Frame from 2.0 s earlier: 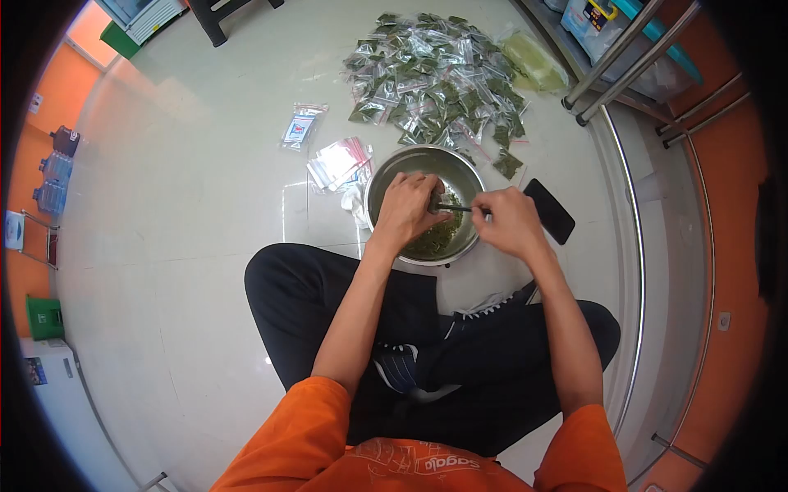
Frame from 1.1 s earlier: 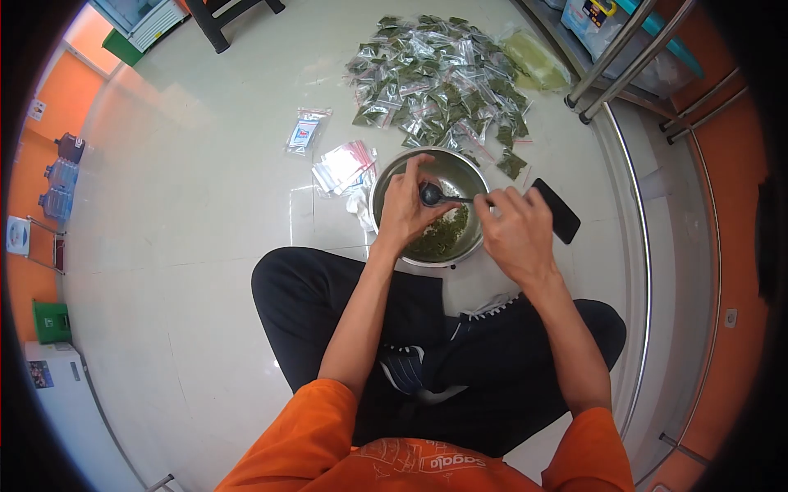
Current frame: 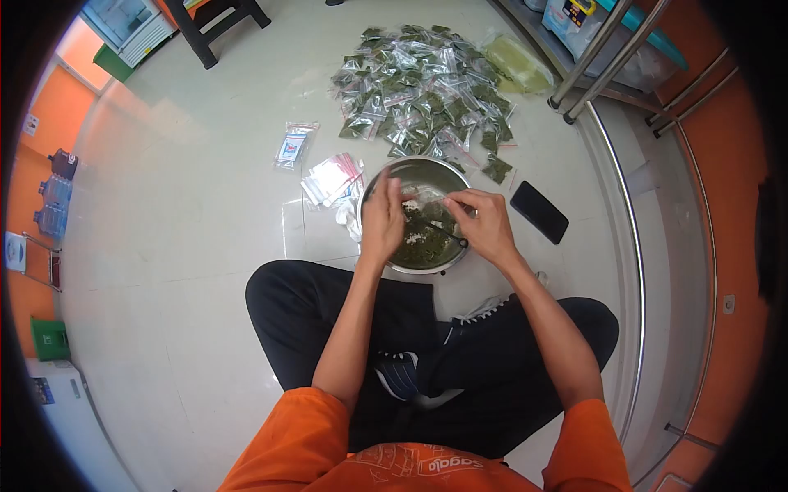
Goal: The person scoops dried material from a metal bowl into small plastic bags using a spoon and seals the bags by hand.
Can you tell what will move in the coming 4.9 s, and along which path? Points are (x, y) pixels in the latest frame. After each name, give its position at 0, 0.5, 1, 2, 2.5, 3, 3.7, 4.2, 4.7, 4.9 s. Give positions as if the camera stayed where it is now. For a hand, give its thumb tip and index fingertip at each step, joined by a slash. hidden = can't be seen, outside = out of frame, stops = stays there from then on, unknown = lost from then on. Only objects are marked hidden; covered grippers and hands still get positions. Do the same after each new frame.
small clear zip bag: (427, 204) (434, 207) (434, 212) (430, 219) (440, 211) (438, 206) (452, 147) hidden hidden hidden
small clear zip bag: hidden hidden hidden hidden hidden hidden hidden (353, 169) (341, 151) (348, 151)
left hand: (415, 192)/(393, 167) (426, 200)/(424, 197) (434, 206)/(429, 201) (439, 209)/(436, 209) (430, 204)/(435, 201) (422, 195)/(422, 192) (389, 173)/(381, 165) (415, 217)/(412, 205) (399, 197)/(388, 184) (340, 164)/(336, 168)
right hand: (449, 202)/(449, 197) (454, 199)/(452, 193) (451, 202)/(453, 200) (447, 208)/(448, 207) (460, 200)/(461, 198) (464, 198)/(462, 195) (466, 125)/(464, 123) (355, 163)/(367, 155) (337, 147)/(341, 141) (356, 146)/(357, 138)

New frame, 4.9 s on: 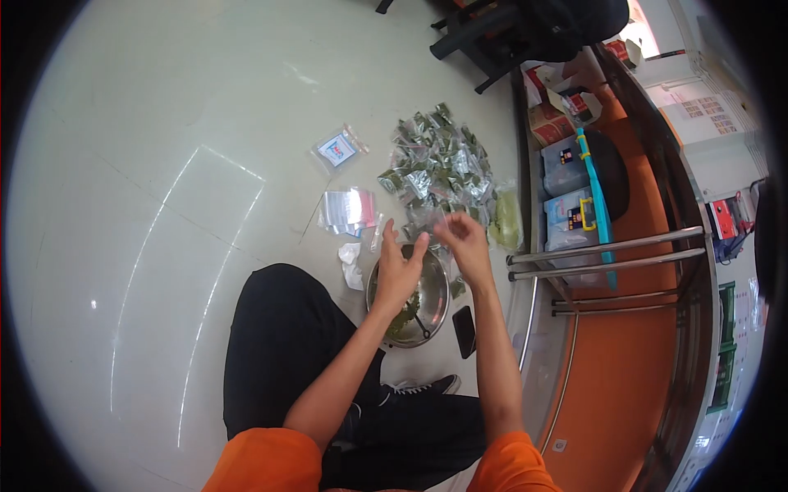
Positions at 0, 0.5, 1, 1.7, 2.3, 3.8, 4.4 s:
small clear zip bag: (424, 225) (466, 316) (458, 312) (449, 310) (440, 305) (446, 322) (443, 322)
left hand: (422, 237)/(396, 224) (464, 305)/(457, 295) (456, 313)/(455, 311) (450, 311)/(442, 316) (433, 306)/(420, 318) (444, 323)/(465, 314) (434, 319)/(457, 308)
right hand: (436, 230)/(439, 223) (473, 320)/(469, 318) (462, 323)/(467, 315) (457, 323)/(455, 322) (444, 323)/(443, 317) (438, 326)/(440, 314) (444, 330)/(443, 323)

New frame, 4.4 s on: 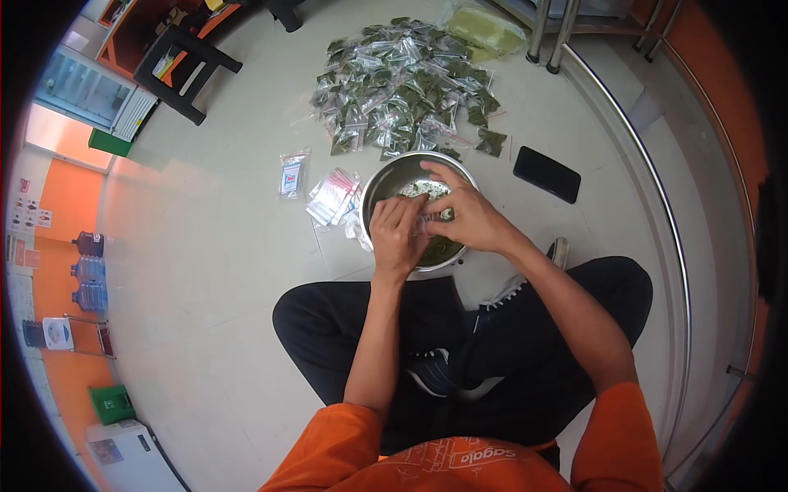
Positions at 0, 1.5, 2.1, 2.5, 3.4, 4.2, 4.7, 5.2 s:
black long-handled spoon: hidden (448, 217) (465, 228) (452, 192) (442, 231) (435, 210) (444, 241) (445, 222)
round metal bowl: (419, 212) (424, 210) (420, 209) (424, 208) (429, 208) (422, 210) (403, 209) (402, 210)
small clear zip bag: (426, 221) (377, 203) (374, 202) (375, 201) (374, 202) (374, 199) (369, 190) (357, 195)
left hand: (423, 225)/(424, 196) (393, 196)/(386, 204) (389, 196)/(379, 207) (389, 198)/(381, 207) (391, 195)/(384, 201) (388, 193)/(379, 206) (378, 189)/(365, 205) (372, 188)/(361, 208)
right hand: (425, 232)/(427, 222) (490, 220)/(470, 205) (498, 225)/(490, 216) (488, 210)/(481, 200) (475, 222)/(460, 223) (478, 210)/(461, 205) (478, 246)/(461, 236) (472, 223)/(465, 223)

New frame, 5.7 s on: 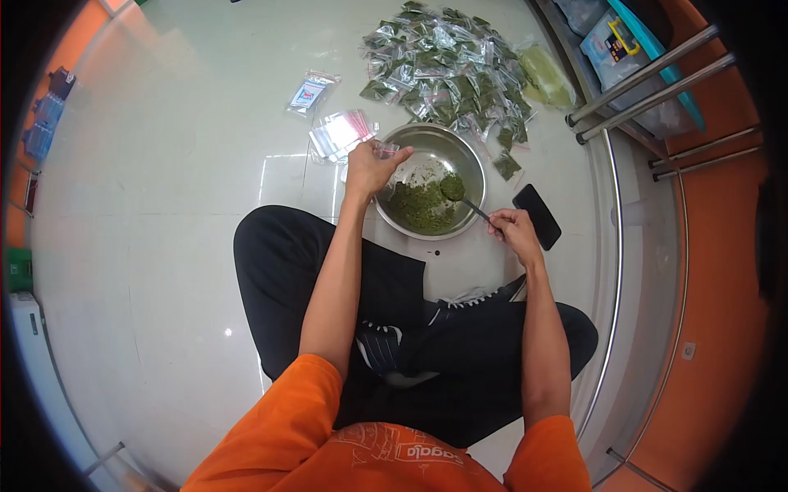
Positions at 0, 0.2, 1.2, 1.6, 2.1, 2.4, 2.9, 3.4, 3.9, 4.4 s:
black long-handled spoon: (472, 205) (472, 204) (468, 197) (459, 189) (474, 181) (456, 193) (444, 214) stops
small clear zip bag: (385, 151) (388, 148) (436, 183) (440, 184) (432, 174) (420, 166) (453, 185) (453, 192) stops
left hand: (413, 153)/(390, 158) (411, 153)/(387, 144) (430, 201)/(437, 172) (446, 200)/(444, 177) (453, 186)/(439, 165) (443, 167)/(416, 151) (459, 181)/(458, 178) (461, 185)/(457, 183) (460, 185)/(457, 184) (455, 181)/(455, 180)
right hand: (491, 219)/(487, 222) (491, 215)/(488, 219) (499, 204)/(496, 203) (486, 205)/(482, 193) (517, 207)/(512, 191) (489, 197)/(489, 190) (472, 183)/(470, 179) (471, 185)/(467, 182) (470, 188)/(469, 185) (473, 190)/(474, 189)

